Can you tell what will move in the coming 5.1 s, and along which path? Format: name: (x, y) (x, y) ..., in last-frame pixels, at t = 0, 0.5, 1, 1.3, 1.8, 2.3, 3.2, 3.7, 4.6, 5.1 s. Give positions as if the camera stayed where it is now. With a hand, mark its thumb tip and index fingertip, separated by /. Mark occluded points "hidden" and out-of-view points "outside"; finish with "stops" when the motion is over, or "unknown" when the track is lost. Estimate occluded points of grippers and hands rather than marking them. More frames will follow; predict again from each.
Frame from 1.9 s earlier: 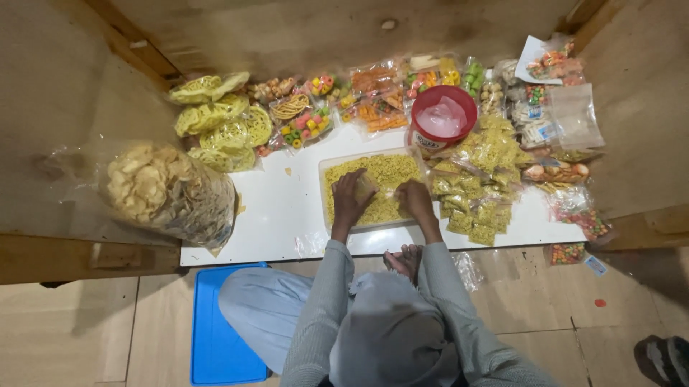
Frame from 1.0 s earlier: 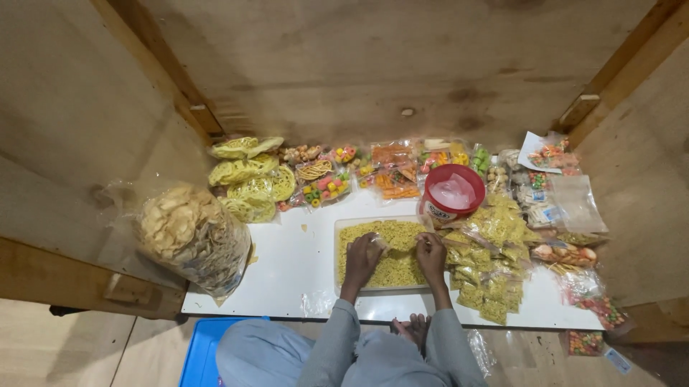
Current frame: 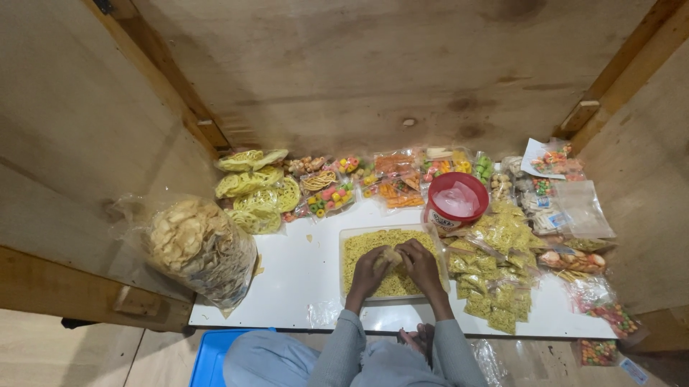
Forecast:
small clear snack bag: (390, 259) (377, 252) (376, 252) (373, 251) (382, 257) (386, 257) (369, 252) (369, 252) (384, 257) (375, 255)
small clear plastic spoon: (409, 262) (411, 267) (406, 270) (408, 253) (412, 249) (398, 249) (401, 271) (409, 257) (398, 252) (406, 257)
left hand: (391, 259)/(388, 247) (375, 247)/(376, 234) (387, 252)/(378, 235) (388, 252)/(372, 238) (395, 265)/(384, 244) (395, 266)/(385, 246) (377, 248)/(366, 237) (374, 247)/(368, 240) (393, 263)/(384, 248) (371, 246)/(374, 242)
right hand: (401, 251)/(396, 249) (418, 263)/(415, 259) (406, 264)/(403, 263) (418, 248)/(414, 246) (430, 242)/(423, 238) (407, 246)/(399, 245) (402, 269)/(400, 273) (420, 249)/(413, 249) (407, 245)/(401, 246) (419, 248)/(412, 248)

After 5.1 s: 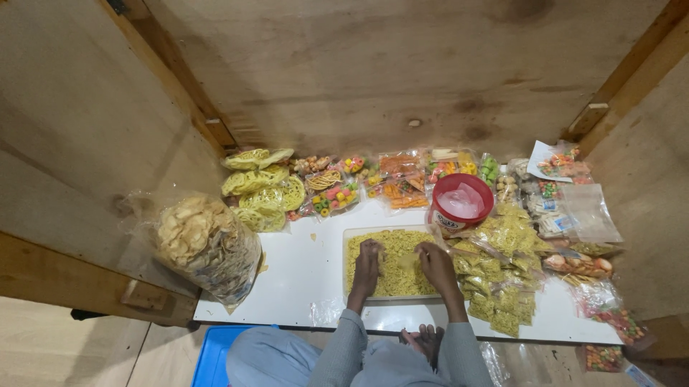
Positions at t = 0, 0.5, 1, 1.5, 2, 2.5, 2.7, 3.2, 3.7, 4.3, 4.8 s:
small clear snack bag: (379, 256) (375, 255) (390, 267) (391, 271) (385, 267) (377, 264) (377, 266) (380, 264) (384, 261) (389, 263) (391, 264)
small clear plastic spoon: (410, 258) hidden hidden hidden hidden (413, 270) (411, 272) (411, 266) (411, 258) (412, 252) hidden
left hand: (376, 246)/(379, 243) (372, 249)/(373, 237) (397, 258)/(393, 254) (390, 254)/(394, 255) (376, 248)/(381, 250) (377, 248)/(376, 251) (373, 247)/(381, 252) (375, 248)/(386, 246) (379, 249)/(385, 244) (388, 254)/(390, 247) (387, 252)/(388, 251)
right hand: (423, 249)/(416, 250) (405, 261)/(403, 252) (400, 256)/(398, 253) (400, 259)/(398, 256) (404, 255)/(402, 250) (420, 273)/(413, 266) (417, 274)/(413, 268) (419, 263)/(415, 262) (424, 254)/(420, 253) (424, 249)/(421, 247) (407, 251)/(403, 248)

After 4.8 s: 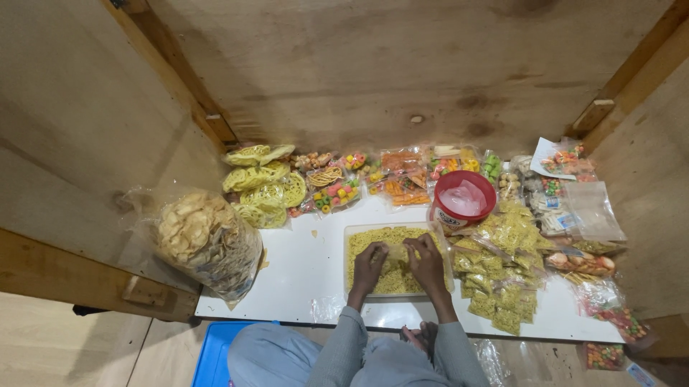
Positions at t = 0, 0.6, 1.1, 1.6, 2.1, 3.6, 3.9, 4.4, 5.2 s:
small clear snack bag: (393, 260) (393, 267) (392, 265) (392, 261) (394, 263) (398, 262) (395, 263) (396, 255) (434, 244)
left hand: (388, 249)/(390, 247) (394, 252)/(389, 252) (389, 252)/(387, 253) (391, 254)/(388, 254) (391, 254)/(390, 254) (393, 255)/(393, 254) (390, 254)/(391, 254) (398, 262)/(390, 255) (389, 250)/(386, 242)
right hand: (409, 247)/(405, 244) (407, 249)/(403, 250) (400, 257)/(401, 253) (397, 259)/(397, 250) (399, 259)/(399, 254) (406, 257)/(404, 255) (398, 261)/(398, 254) (408, 248)/(406, 241) (429, 246)/(430, 236)

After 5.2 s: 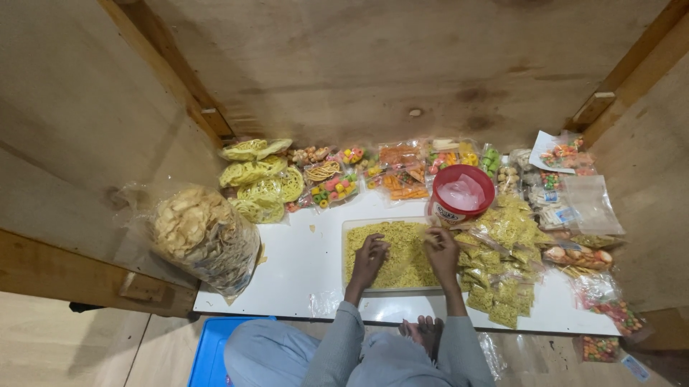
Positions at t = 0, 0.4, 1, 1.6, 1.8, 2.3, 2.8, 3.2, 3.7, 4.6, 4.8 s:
small clear snack bag: (433, 239) (479, 246) (473, 260) (479, 259) (481, 259) stops
small clear snack bag: hidden hidden hidden hidden hidden (399, 238) (393, 248) (386, 246) (396, 238) (395, 257) (394, 256)
left hand: (387, 244)/(385, 237) (384, 244)/(384, 240) (385, 247)/(385, 243) (387, 248)/(387, 245) (387, 248)/(387, 245) (394, 246)/(373, 224) (382, 243)/(379, 238) (373, 238)/(364, 232) (381, 244)/(384, 240) (402, 260)/(398, 237) (401, 261)/(398, 239)
right hand: (427, 240)/(428, 231) (472, 253)/(486, 246) (470, 260)/(475, 259) (460, 206)/(461, 202) (454, 199)/(453, 199) (403, 239)/(398, 233) (404, 243)/(406, 235) (402, 245)/(402, 241) (411, 241)/(411, 237) (401, 252)/(400, 252) (400, 255)/(399, 248)

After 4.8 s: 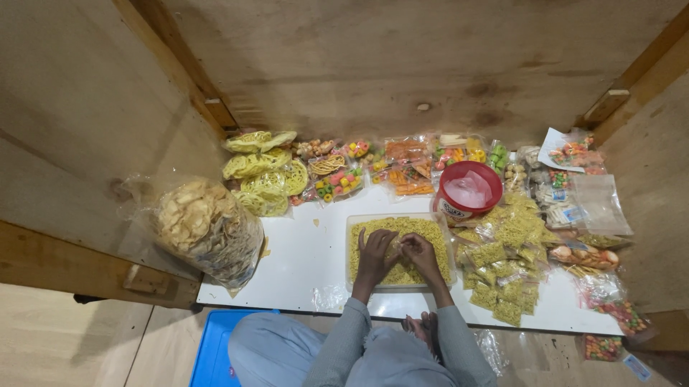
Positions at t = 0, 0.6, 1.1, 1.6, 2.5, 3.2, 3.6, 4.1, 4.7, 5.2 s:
small clear plastic spoon: hidden hidden (403, 257) (415, 261) (428, 257) (411, 260) (406, 263) (407, 242) (411, 241) (405, 245)
left hand: (401, 255)/(398, 233) (399, 253)/(394, 232) (402, 252)/(392, 233) (401, 251)/(391, 233) (401, 250)/(384, 230) (400, 249)/(384, 231) (400, 249)/(385, 229) (397, 247)/(383, 228) (401, 257)/(393, 234) (404, 259)/(396, 237)
right hand: (400, 248)/(399, 242) (408, 244)/(410, 241) (403, 261)/(403, 254) (422, 264)/(417, 261) (436, 250)/(430, 249) (418, 262)/(413, 259) (405, 265)/(403, 262) (418, 239)/(412, 238) (425, 239)/(418, 238) (412, 243)/(406, 243)

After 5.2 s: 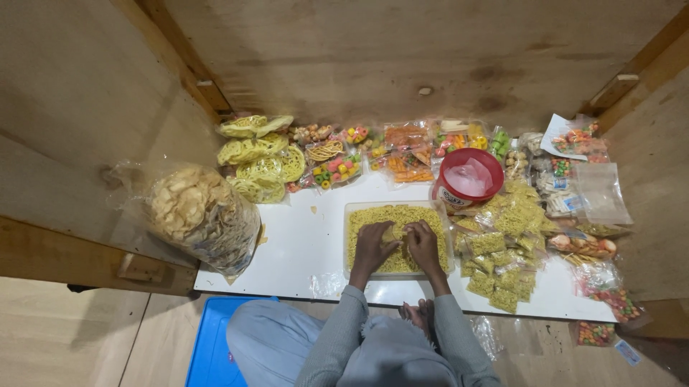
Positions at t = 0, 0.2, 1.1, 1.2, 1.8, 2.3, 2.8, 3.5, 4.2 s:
small clear snack bag: (391, 236) (391, 238) (377, 228) (377, 228) (375, 231) (378, 228) (387, 237) stops
small clear plastic spoon: (403, 231) (401, 234) (395, 245) (394, 247) (402, 232) (409, 224) (410, 225) (405, 229) hidden
left hand: (401, 244)/(394, 223) (398, 243)/(392, 223) (390, 228)/(377, 215) (391, 229)/(375, 215) (386, 227)/(367, 213) (390, 228)/(378, 212) (399, 244)/(390, 223) (400, 241)/(391, 223) (393, 237)/(386, 227)
right hand: (410, 229)/(403, 229) (401, 233)/(395, 231) (397, 245)/(394, 246) (398, 247)/(393, 248) (417, 229)/(409, 227) (426, 225)/(419, 221) (424, 222)/(417, 219) (413, 227)/(403, 225) (406, 228)/(399, 227)

